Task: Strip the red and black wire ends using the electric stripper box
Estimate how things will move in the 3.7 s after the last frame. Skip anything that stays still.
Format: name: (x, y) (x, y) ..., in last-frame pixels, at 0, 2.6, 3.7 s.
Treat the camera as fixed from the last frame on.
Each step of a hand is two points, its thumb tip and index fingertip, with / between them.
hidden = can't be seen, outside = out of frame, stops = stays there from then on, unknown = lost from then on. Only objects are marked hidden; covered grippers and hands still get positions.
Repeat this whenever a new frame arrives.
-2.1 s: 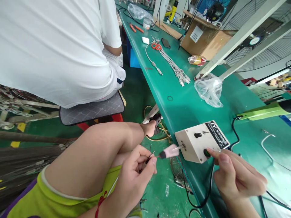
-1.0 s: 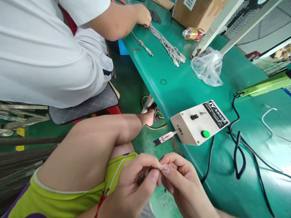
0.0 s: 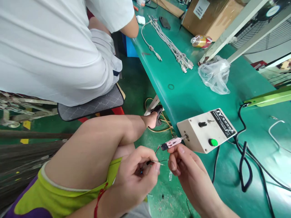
right hand: (178, 144)/(169, 156) (209, 164)/(194, 180) (178, 140)/(165, 156)

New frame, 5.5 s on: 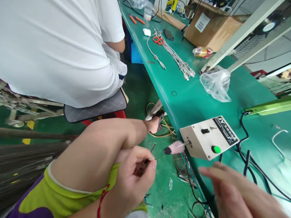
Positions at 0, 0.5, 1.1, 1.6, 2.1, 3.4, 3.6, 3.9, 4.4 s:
grey cable with coloured wire ends: (147, 161) (162, 178) (167, 180) (157, 172) (150, 155) (150, 159) (157, 174) (166, 179) (165, 173)
left hand: (152, 159)/(153, 164) (161, 175)/(169, 182) (171, 185)/(173, 197) (161, 171)/(164, 178) (155, 153)/(158, 158) (155, 158)/(158, 162) (159, 169)/(163, 175) (168, 175)/(174, 182) (165, 177)/(169, 185)
right hand: (208, 173)/(197, 167) (170, 172)/(167, 175) (172, 171)/(171, 177) (177, 154)/(168, 166) (181, 144)/(167, 141) unknown

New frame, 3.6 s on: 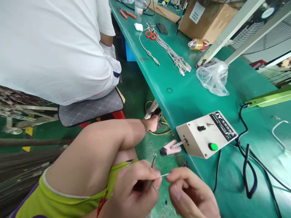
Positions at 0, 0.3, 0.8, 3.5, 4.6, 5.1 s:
grey cable with coloured wire ends: (151, 177) (161, 182) (160, 175) (147, 160) outside hidden
left hand: (154, 172)/(157, 179) (164, 177)/(169, 186) (160, 180)/(164, 189) (150, 166)/(155, 168) unknown

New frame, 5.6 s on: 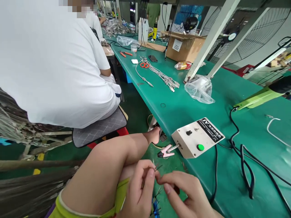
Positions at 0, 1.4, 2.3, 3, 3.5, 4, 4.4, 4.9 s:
grey cable with coloured wire ends: (155, 171) (160, 175) (146, 166) (150, 165) (150, 166) (147, 168) (157, 180) (157, 179)
left hand: (152, 170)/(153, 170) (162, 177)/(163, 183) (149, 163)/(150, 164) (155, 163)/(155, 165) (153, 165)/(154, 166) (150, 165)/(151, 168) (160, 182)/(161, 182) (160, 179)/(162, 179)
right hand: (164, 184)/(157, 188) (164, 175)/(163, 180) (170, 148)/(162, 149) (172, 150)/(163, 149) (203, 169)/(196, 168) (200, 166)/(196, 172) (161, 174)/(162, 180) (163, 172)/(164, 179)

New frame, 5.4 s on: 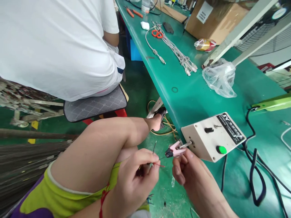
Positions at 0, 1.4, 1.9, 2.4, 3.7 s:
grey cable with coloured wire ends: (152, 163) (154, 159) (152, 158) (153, 180) (149, 162)
left hand: (154, 163)/(158, 164) (157, 157)/(160, 160) (154, 157)/(157, 160) (154, 177)/(159, 182) (153, 160)/(156, 163)
right hand: (184, 147)/(177, 169) (179, 147)/(162, 144) unknown

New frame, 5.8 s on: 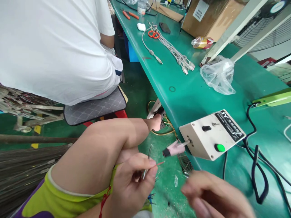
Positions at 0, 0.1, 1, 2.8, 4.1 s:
grey cable with coloured wire ends: (147, 167) (150, 174) (151, 164) (149, 173) (163, 176)
left hand: (153, 166)/(154, 168) (156, 171)/(157, 175) (155, 162)/(159, 164) (155, 174)/(155, 180) (166, 191)/(167, 188)

